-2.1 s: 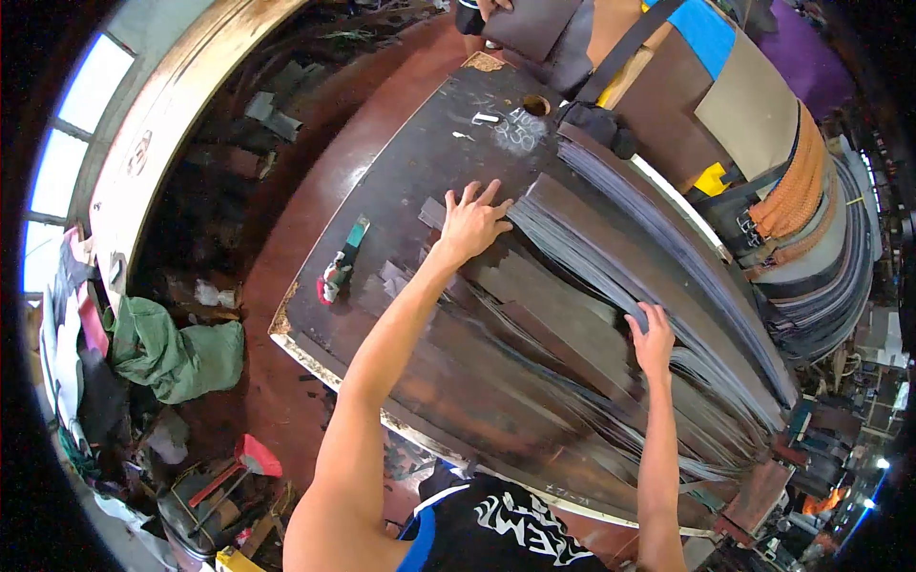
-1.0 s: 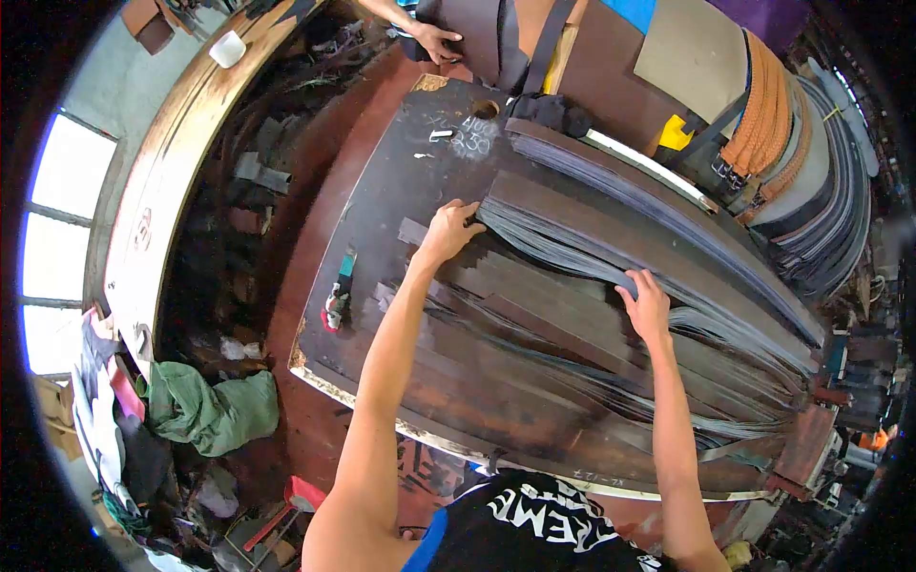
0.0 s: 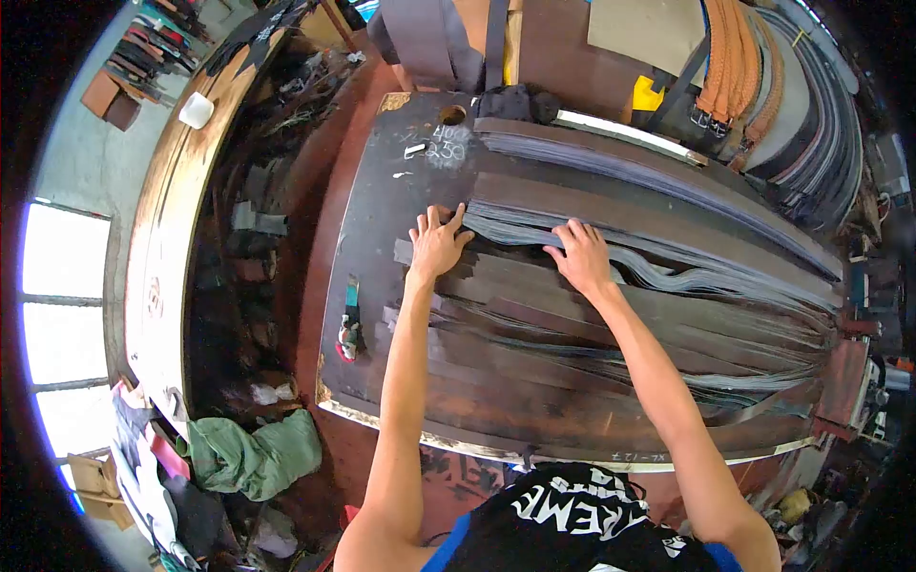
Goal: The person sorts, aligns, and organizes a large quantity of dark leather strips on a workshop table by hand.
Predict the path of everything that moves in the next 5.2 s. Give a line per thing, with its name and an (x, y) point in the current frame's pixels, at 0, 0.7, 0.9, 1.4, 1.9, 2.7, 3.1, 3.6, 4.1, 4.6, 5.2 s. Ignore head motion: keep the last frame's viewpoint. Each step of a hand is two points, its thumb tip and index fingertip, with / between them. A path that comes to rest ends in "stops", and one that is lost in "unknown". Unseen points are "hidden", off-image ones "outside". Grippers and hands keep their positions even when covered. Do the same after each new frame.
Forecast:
stack of brown leather strips with grey edges: (651, 246) (654, 245) (664, 252) (689, 255) (695, 260) (727, 268) (727, 273) (736, 271) stops
left hand: (469, 236)/(460, 206) (474, 233)/(461, 199) (487, 240)/(465, 193) (494, 233)/(463, 192) (483, 230)/(457, 198) (460, 231)/(442, 200) (451, 230)/(436, 200) (448, 231)/(435, 201) (442, 230)/(427, 201) stops
right hand: (546, 248)/(555, 233) (549, 248)/(559, 230) (549, 248)/(558, 228) (604, 269)/(612, 247) (694, 298)/(700, 271) (787, 313)/(797, 299) (793, 320)/(791, 318) (811, 325)/(809, 323) (809, 326)/(807, 320) (814, 333)/(814, 333) (811, 334)/(821, 335)

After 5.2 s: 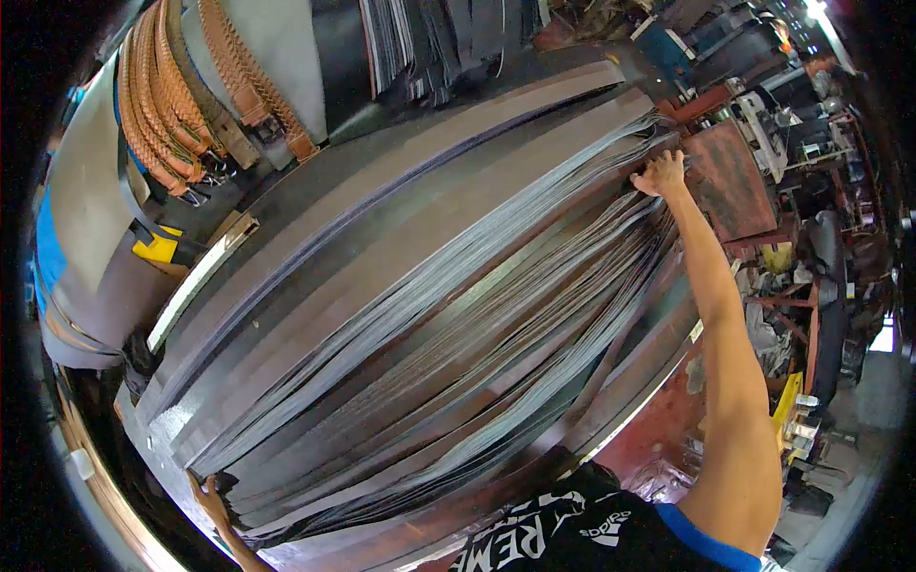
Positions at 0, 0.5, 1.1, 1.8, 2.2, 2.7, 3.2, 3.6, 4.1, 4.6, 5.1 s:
stack of brown leather strips with grey edges: (415, 275) (422, 276) (417, 277) (407, 272) (392, 278) (382, 285) (432, 263) (446, 258) (461, 250) stops
left hand: (208, 478)/(186, 469) (208, 484)/(188, 474) (207, 480)/(185, 469) (210, 476)/(186, 466) (210, 476)/(186, 467) (213, 484)/(185, 470) (462, 307)/(454, 275) (455, 299)/(443, 263) (450, 296)/(449, 261) (447, 294)/(445, 264) (440, 302)/(447, 265)
right hand: (633, 180)/(651, 162) (659, 160)/(676, 154) (552, 231)/(546, 194) (549, 227)/(549, 199) (549, 228)/(549, 205) (547, 224)/(548, 203) (548, 225)/(549, 203) (548, 225)/(546, 203) (551, 224)/(546, 196) (615, 183)/(608, 163) (640, 162)/(636, 144)

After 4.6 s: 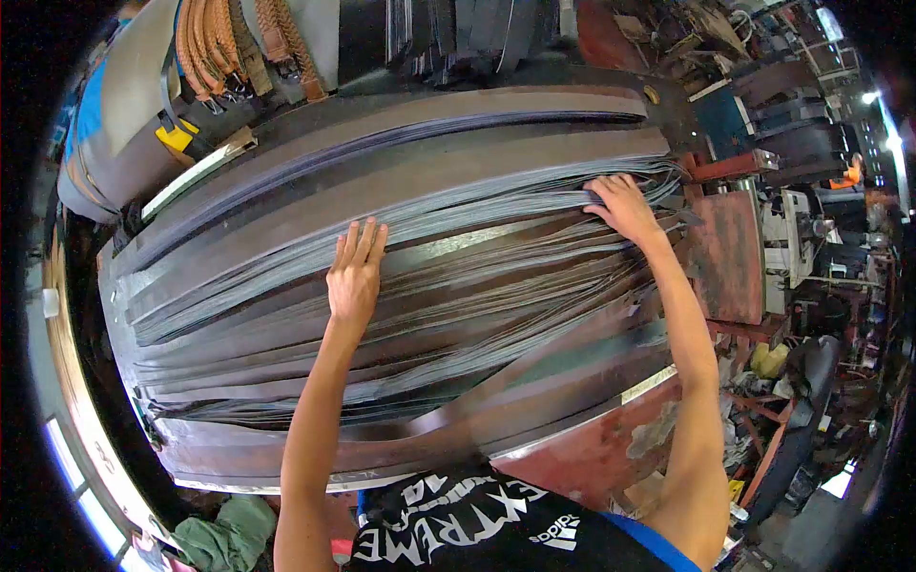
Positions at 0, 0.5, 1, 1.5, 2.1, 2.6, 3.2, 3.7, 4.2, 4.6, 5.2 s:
stack of brown leather strips with grey edges: (408, 212) (404, 213) (405, 211) (406, 210) (408, 214) (407, 209) (405, 207) (417, 207) (421, 203) (382, 217) (365, 225)
right hand: (589, 210)/(589, 188) (628, 200)/(630, 180) (641, 198)/(656, 183) (656, 187)/(671, 182) (688, 184)/(688, 162) (673, 208)/(667, 184) (571, 214)/(569, 178) (594, 194)/(630, 168) (612, 189)/(635, 160) (551, 208)/(560, 172) (450, 231)/(443, 199)

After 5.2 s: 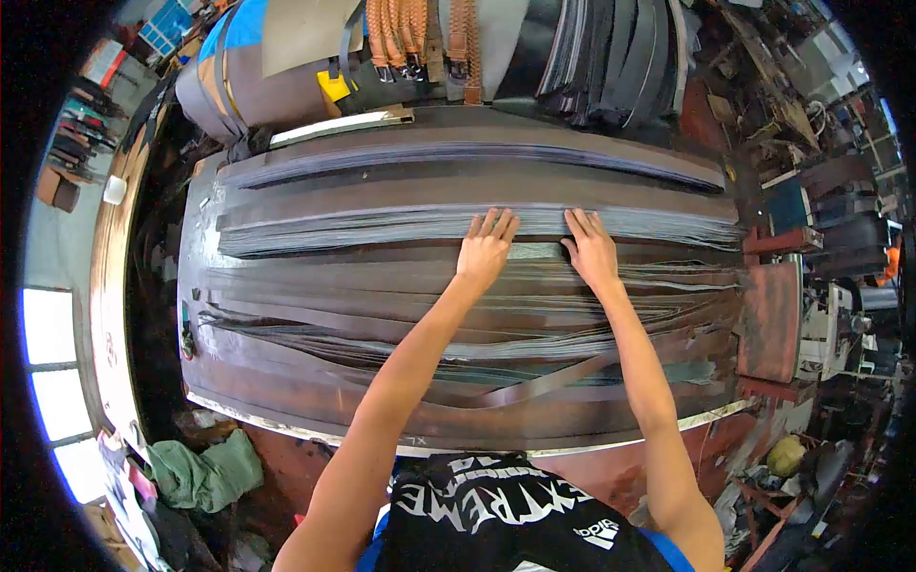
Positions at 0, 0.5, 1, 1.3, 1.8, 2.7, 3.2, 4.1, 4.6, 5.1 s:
stack of brown leather strips with grey edges: (501, 214) (478, 218) (437, 213) (409, 219) (395, 221) (391, 221) (385, 221) (371, 216) (368, 215) (406, 212)
left hand: (498, 241)/(515, 217) (461, 247)/(482, 219) (386, 249)/(393, 219) (354, 250)/(356, 219) (356, 249)/(356, 220) (329, 248)/(332, 221) (329, 246)/(330, 221) (295, 249)/(299, 229) (272, 253)/(275, 230) (299, 253)/(292, 240)
right hand: (567, 239)/(570, 212) (568, 239)/(568, 219) (436, 252)/(427, 226) (425, 249)/(417, 215) (421, 249)/(413, 213) (418, 242)/(414, 213) (378, 247)/(372, 223) (392, 241)/(388, 223) (393, 240)/(387, 223) (491, 240)/(502, 229)

